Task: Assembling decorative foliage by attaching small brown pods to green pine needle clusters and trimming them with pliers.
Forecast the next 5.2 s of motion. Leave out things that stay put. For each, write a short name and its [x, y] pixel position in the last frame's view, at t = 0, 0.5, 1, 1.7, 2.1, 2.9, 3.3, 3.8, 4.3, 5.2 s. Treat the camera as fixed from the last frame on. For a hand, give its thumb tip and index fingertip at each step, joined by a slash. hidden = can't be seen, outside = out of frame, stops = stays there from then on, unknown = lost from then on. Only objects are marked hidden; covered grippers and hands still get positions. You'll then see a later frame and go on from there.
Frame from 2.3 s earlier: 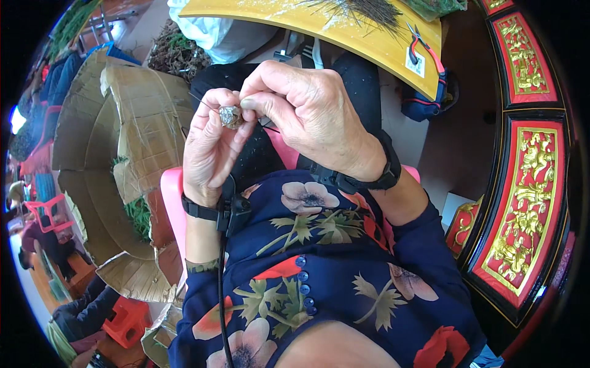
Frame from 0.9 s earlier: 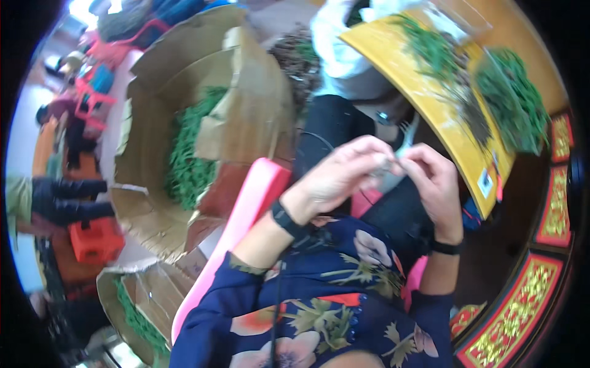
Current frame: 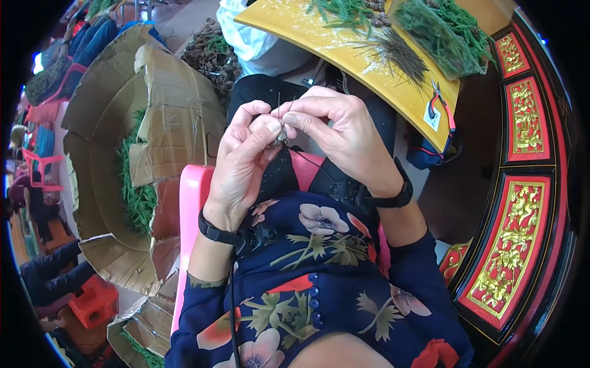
small brown pine cone on wire: [279, 134] [274, 125] [276, 126] [278, 128] [279, 130] [286, 137] [298, 117] [329, 102] [332, 106] [335, 123]
left hand: [273, 121]/[270, 106] [275, 122]/[286, 130] [273, 135]/[282, 143] [284, 130]/[283, 126] [277, 129]/[289, 136] [288, 139]/[284, 133] [297, 116]/[307, 122] [325, 88]/[317, 86] [347, 14]/[343, 8] outside
right hand: [292, 116]/[285, 117] [292, 116]/[289, 112] [296, 130]/[282, 126] [299, 128]/[291, 115] [305, 121]/[277, 109] [301, 135]/[307, 127] [307, 98]/[304, 101] [340, 91]/[333, 95] [343, 95]/[335, 98] [347, 108]/[342, 108]

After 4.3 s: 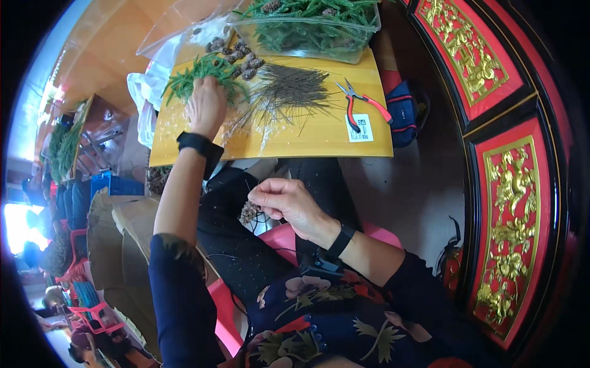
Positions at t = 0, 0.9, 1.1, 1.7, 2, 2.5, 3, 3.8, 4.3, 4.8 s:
small brown pine cone on wire: [250, 213] [264, 221] [263, 218] [233, 262] [235, 246] [235, 260] [232, 270] [225, 272] [233, 270] hidden
green pine sprig: hidden [177, 101] [183, 188] [209, 260] [215, 246] [216, 245] [206, 249] [198, 250] [210, 251] [217, 255]
left hand: [222, 87]/[215, 83] [162, 103]/[157, 95] [162, 183]/[161, 173] [194, 260]/[172, 245] [204, 255]/[200, 240] [200, 260]/[196, 245] [198, 262]/[194, 253] [197, 262]/[197, 256] [199, 260]/[198, 255] [206, 261]/[206, 254]
right hand: [252, 197]/[250, 200] [264, 202]/[261, 204] [268, 198]/[265, 202] [228, 252]/[231, 250] [228, 232]/[229, 235] [232, 247]/[232, 241] [230, 267]/[229, 262] [212, 258]/[215, 255] [219, 255]/[223, 252] [219, 254]/[224, 251]

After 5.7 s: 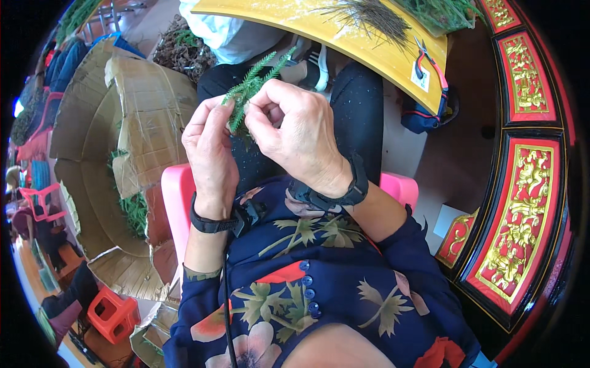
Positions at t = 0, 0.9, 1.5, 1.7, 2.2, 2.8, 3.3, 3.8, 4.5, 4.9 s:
small brown pine cone on wire: hidden [254, 108] [243, 116] [247, 124] [244, 123] [256, 144] [242, 155] [255, 147] [252, 173] hidden
green pine sprig: [244, 92] [242, 97] [237, 97] [246, 105] [255, 119] [265, 134] [258, 144] [260, 131] [268, 171] [260, 126]
left hand: [223, 102]/[232, 99] [220, 102]/[231, 92] [227, 107]/[227, 102] [230, 107]/[232, 102] [232, 107]/[237, 100] [244, 117]/[252, 117] [236, 112]/[245, 115] [250, 120]/[255, 117] [251, 145]/[267, 129] [259, 112]/[256, 114]
right hand: [255, 109]/[261, 108] [253, 119]/[258, 99] [253, 122]/[254, 103] [253, 81]/[252, 69] [261, 97]/[255, 98] [257, 103]/[249, 99] [255, 107]/[254, 99] [261, 108]/[263, 104] [265, 142]/[259, 132] [275, 99]/[278, 100]

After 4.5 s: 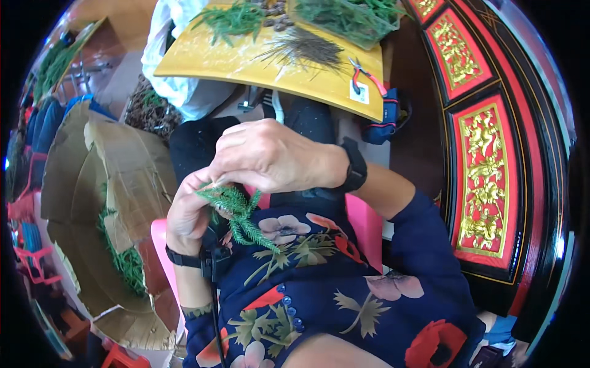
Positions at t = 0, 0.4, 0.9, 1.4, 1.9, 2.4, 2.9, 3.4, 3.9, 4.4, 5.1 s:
small brown pine cone on wire: [224, 211] hidden hidden hidden hidden hidden [176, 156] [177, 160] [181, 158] [187, 146] hidden
green pine sprig: [236, 207] [224, 172] [215, 162] [209, 160] [196, 152] [184, 151] [184, 155] [188, 154] [193, 154] [193, 142] [184, 141]
red-handled pliers: hidden hidden [360, 72] [361, 71] [368, 70] [179, 120] [174, 108] [183, 101] [181, 94] [195, 96] [194, 101]
left hand: [219, 188]/[230, 173] [222, 161]/[220, 162] [204, 154]/[206, 156] [202, 156]/[198, 156] [188, 152]/[185, 152] [180, 154]/[176, 153] [164, 140]/[167, 137] [166, 136]/[173, 131] [171, 133]/[183, 127] [177, 128]/[178, 120] [172, 131]/[172, 124]
right hand: [228, 183]/[222, 176] [232, 148]/[235, 147] [355, 90]/[373, 87] [357, 82]/[371, 83] [365, 79]/[384, 82] [198, 142]/[203, 139] [207, 137]/[207, 123] [227, 118]/[204, 107] [220, 113]/[201, 104] [222, 124]/[222, 110] [226, 125]/[224, 114]

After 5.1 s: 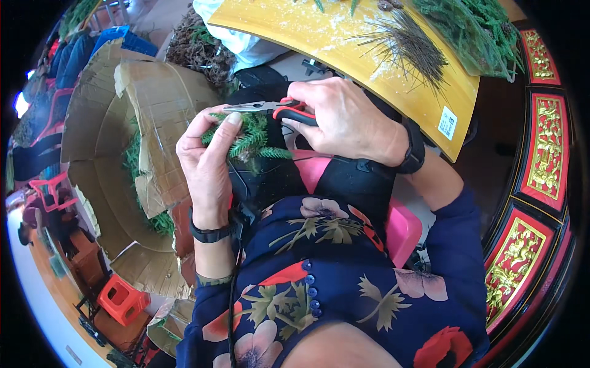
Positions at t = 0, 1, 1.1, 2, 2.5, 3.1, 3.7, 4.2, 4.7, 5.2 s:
green pine sprig: [247, 137] [254, 126] [258, 122] [269, 124] [277, 134] [270, 120] [261, 122] [266, 127] [271, 121] [262, 119]
red-handled pliers: [274, 108] [275, 102] [281, 103] [297, 109] [301, 101] [301, 95] [291, 108] [294, 103] [288, 90] [291, 101]
left hand: [232, 122]/[232, 109] [244, 116]/[243, 108] [248, 112]/[246, 107] [260, 108]/[257, 102] [257, 111]/[258, 103] [255, 103]/[259, 96] [247, 106]/[250, 98] [247, 106]/[252, 98] [252, 110]/[258, 99] [246, 113]/[246, 96]
right hand: [300, 120]/[300, 105] [290, 121]/[301, 111] [290, 122]/[305, 118] [308, 128]/[320, 115] [319, 119]/[327, 105] [314, 114]/[329, 101] [297, 130]/[312, 116] [307, 122]/[318, 108] [318, 84]/[317, 70] [309, 125]/[309, 107]

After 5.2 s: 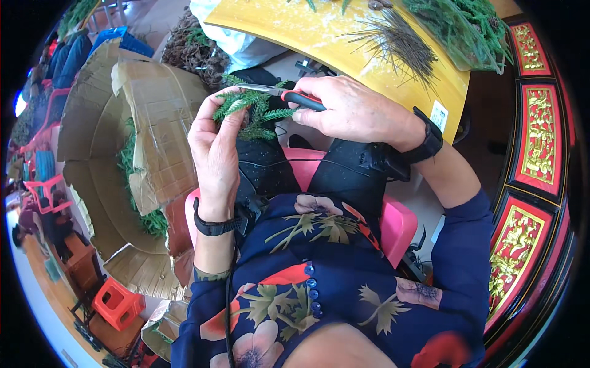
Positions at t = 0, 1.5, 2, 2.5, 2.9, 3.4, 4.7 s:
green pine sprig: [254, 110] [255, 119] [255, 119] [254, 122] outside outside hidden
red-handled pliers: [283, 94] [289, 103] [281, 107] [284, 110] [382, 4] [477, 10] [451, 90]
left hand: [240, 104]/[239, 89] [246, 112]/[246, 98] [245, 111]/[233, 93] [247, 124]/[244, 106] [224, 117]/[217, 89] [222, 115]/[222, 99] [175, 120]/[175, 106]
right hand: [300, 117]/[301, 100] [307, 122]/[318, 106] [299, 128]/[307, 112] [296, 133]/[307, 124] [373, 32]/[382, 29] outside [340, 152]/[338, 127]

